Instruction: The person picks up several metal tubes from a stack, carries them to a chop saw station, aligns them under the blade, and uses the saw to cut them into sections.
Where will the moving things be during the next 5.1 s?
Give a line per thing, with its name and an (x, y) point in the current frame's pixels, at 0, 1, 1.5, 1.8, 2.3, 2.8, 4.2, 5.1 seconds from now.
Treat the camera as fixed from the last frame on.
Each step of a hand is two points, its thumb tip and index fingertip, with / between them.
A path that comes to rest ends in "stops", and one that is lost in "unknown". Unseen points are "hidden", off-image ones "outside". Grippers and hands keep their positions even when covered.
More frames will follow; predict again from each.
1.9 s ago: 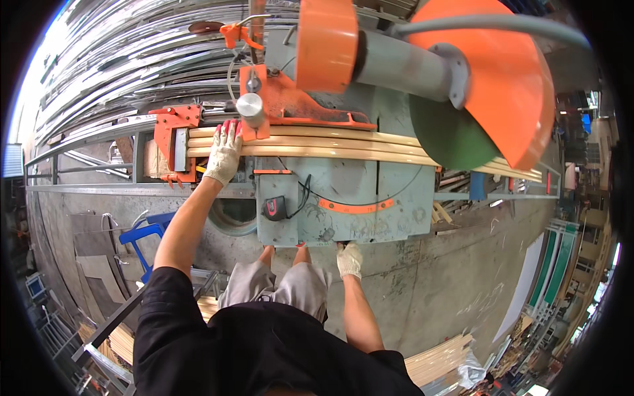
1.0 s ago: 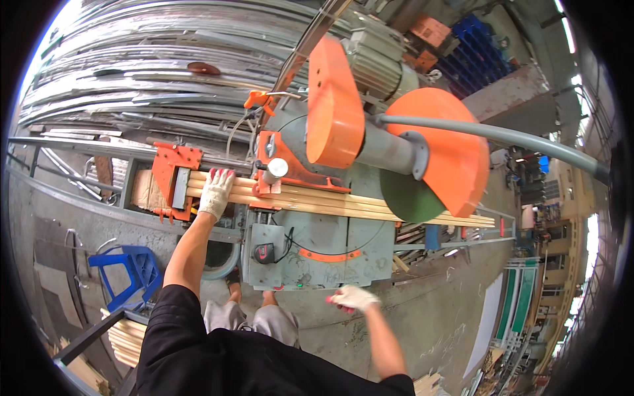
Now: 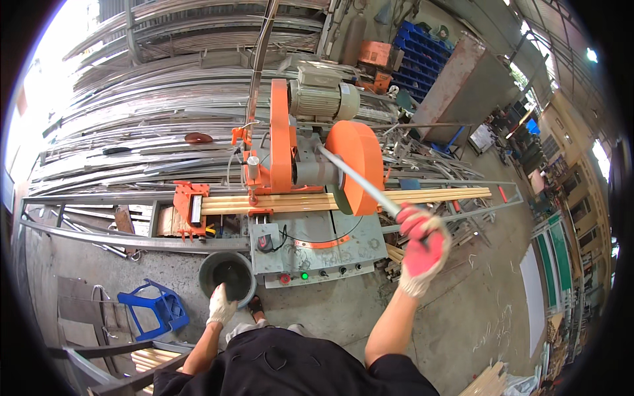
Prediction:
chop saw head with orange guard and grey lever: (335, 168) (339, 184) (340, 186) (338, 188) (333, 187) (330, 182) (337, 134) (337, 134)
bundle of short beige tube sections: hidden hidden hidden hidden hidden hidden (260, 209) (223, 254)
left hand: (236, 302)/(223, 284) (402, 304)/(411, 276) (398, 308)/(407, 280) (394, 313)/(402, 286) (385, 323)/(394, 295) (362, 316)/(370, 285) (223, 221)/(229, 202) (186, 298)/(180, 286)
right hand: (445, 231)/(417, 234) (395, 274)/(385, 264) (385, 286)/(380, 276) (387, 287)/(377, 280) (376, 297)/(370, 290) (394, 302)/(380, 295) (320, 280)/(326, 287) (322, 304)/(325, 307)

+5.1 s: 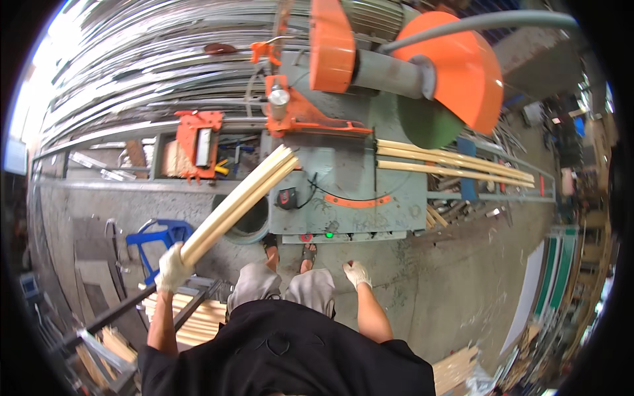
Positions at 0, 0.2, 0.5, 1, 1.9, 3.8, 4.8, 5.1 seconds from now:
bundle of long beige metal tubes: (459, 165) (459, 165) (459, 165) (459, 165) (459, 165) (463, 163) (359, 150) (350, 149)
bundle of short beige tube sections: (238, 206) (217, 265) (237, 257) (273, 247) (199, 346) hidden hidden hidden
left hand: (192, 262)/(185, 248) (212, 326)/(202, 312) (248, 272)/(242, 275) (287, 250)/(287, 255) (237, 354)/(230, 360) (393, 166)/(394, 149) (244, 152)/(246, 140) (242, 152)/(243, 134)
right hand: (344, 265)/(347, 267) (353, 279)/(355, 282) (372, 270)/(373, 273) (381, 273)/(381, 275) (312, 258)/(315, 256) (389, 286)/(388, 287) (347, 271)/(347, 272) (344, 263)/(343, 264)

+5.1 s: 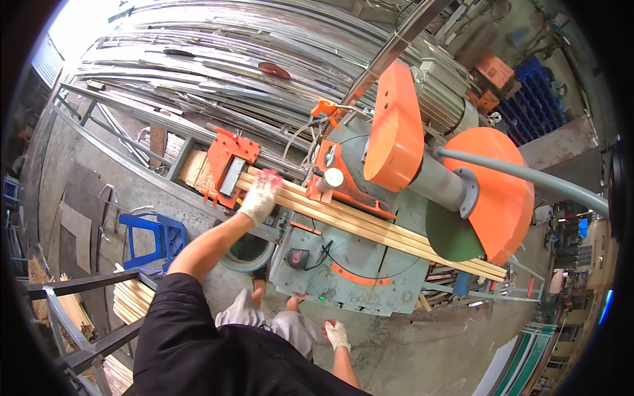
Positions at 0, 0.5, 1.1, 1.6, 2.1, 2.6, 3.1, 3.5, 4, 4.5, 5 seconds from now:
chop saw head with orange guard and grey lever: (460, 191) (460, 191) (460, 191) (460, 191) (460, 191) (460, 191) (465, 196) (443, 271) (430, 267) (428, 258) (423, 245)
bundle of long beige metal tubes: (371, 227) (373, 232) (365, 229) (380, 235) (382, 236) (394, 222) stops
left hand: (270, 193)/(277, 176) (276, 199)/(288, 181) (275, 200)/(283, 180) (274, 205)/(284, 181) (273, 201)/(282, 177) (270, 202)/(275, 174) (226, 275)/(222, 250) (264, 311)/(266, 294) outside outside outside
right hand: (326, 323)/(325, 323) (341, 313)/(342, 314) (338, 308)/(343, 304) (341, 309)/(347, 307) (346, 310)/(349, 302) (495, 311)/(493, 301) unknown

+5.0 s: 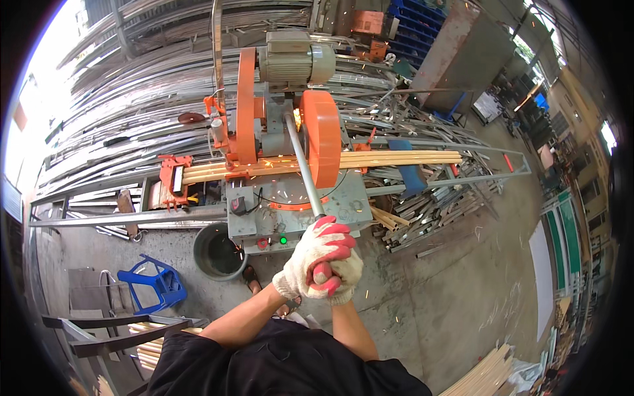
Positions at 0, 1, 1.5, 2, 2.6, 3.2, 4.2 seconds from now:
chop saw head with orange guard and grey lever: (301, 137) (299, 147) (299, 111) (302, 89) stops
bundle of short beige tube sections: hidden hidden (240, 168) (240, 168) (244, 167) (233, 170) (229, 259)
left hand: (336, 283)/(345, 257) (329, 300)/(336, 273) (222, 212)/(214, 193) (207, 183)/(210, 165) (206, 190)/(212, 170) (195, 195)/(197, 182) (247, 260)/(246, 268)
right hand: (309, 270)/(315, 262) (311, 284)/(316, 280) (382, 22)/(361, 32) unknown

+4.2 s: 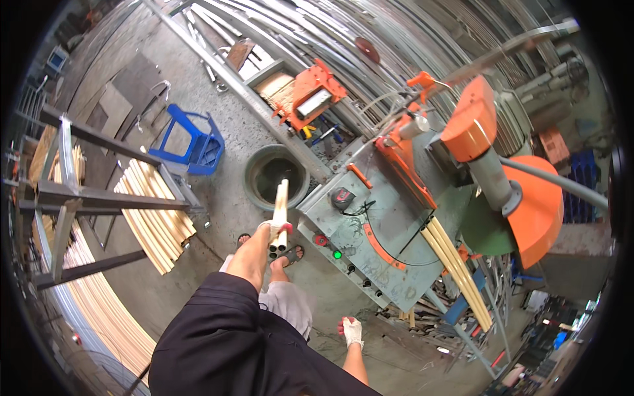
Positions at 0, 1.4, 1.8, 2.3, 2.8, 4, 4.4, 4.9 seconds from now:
bundle of long beige metal tubes: (461, 274) (461, 274) (461, 274) (461, 281) (447, 261) (397, 192) (391, 192) (388, 194)
bundle of short beige tube sections: (280, 216) (155, 211) hidden hidden hidden hidden hidden hidden
left hand: (292, 231)/(284, 235) (185, 226)/(169, 227) (246, 257)/(243, 255) (425, 257)/(440, 238) (403, 228)/(423, 216) (346, 144)/(360, 134) (352, 140)/(367, 133) (348, 136)/(362, 128)
right hand: (345, 318)/(343, 318) (320, 293)/(325, 293) (313, 337)/(314, 339) (316, 349)/(310, 349) (322, 339)/(319, 338) (405, 244)/(395, 247) (421, 229)/(411, 230) (419, 227)/(406, 232)

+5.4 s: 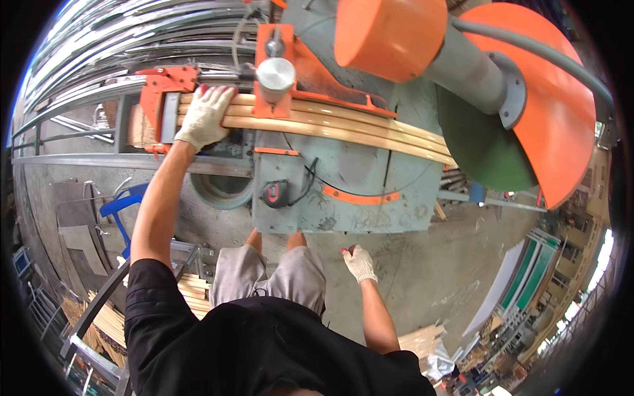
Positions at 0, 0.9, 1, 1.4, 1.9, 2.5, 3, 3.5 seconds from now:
bundle of long beige metal tubes: (342, 125) (319, 127) (320, 127) (317, 126) (330, 124) (320, 128) (311, 129) (323, 129)
left hand: (227, 121)/(233, 91) (248, 96)/(237, 100) (248, 96)/(237, 99) (246, 98)/(236, 102) (235, 91)/(227, 101) (257, 90)/(243, 106) (251, 91)/(240, 105) (249, 93)/(237, 107)
right hand: (345, 250)/(349, 251) (346, 235)/(354, 238) (346, 235)/(354, 236) (349, 239)/(355, 240) (342, 232)/(347, 234) (346, 235)/(350, 236) (349, 239)/(353, 241) (343, 235)/(350, 242)

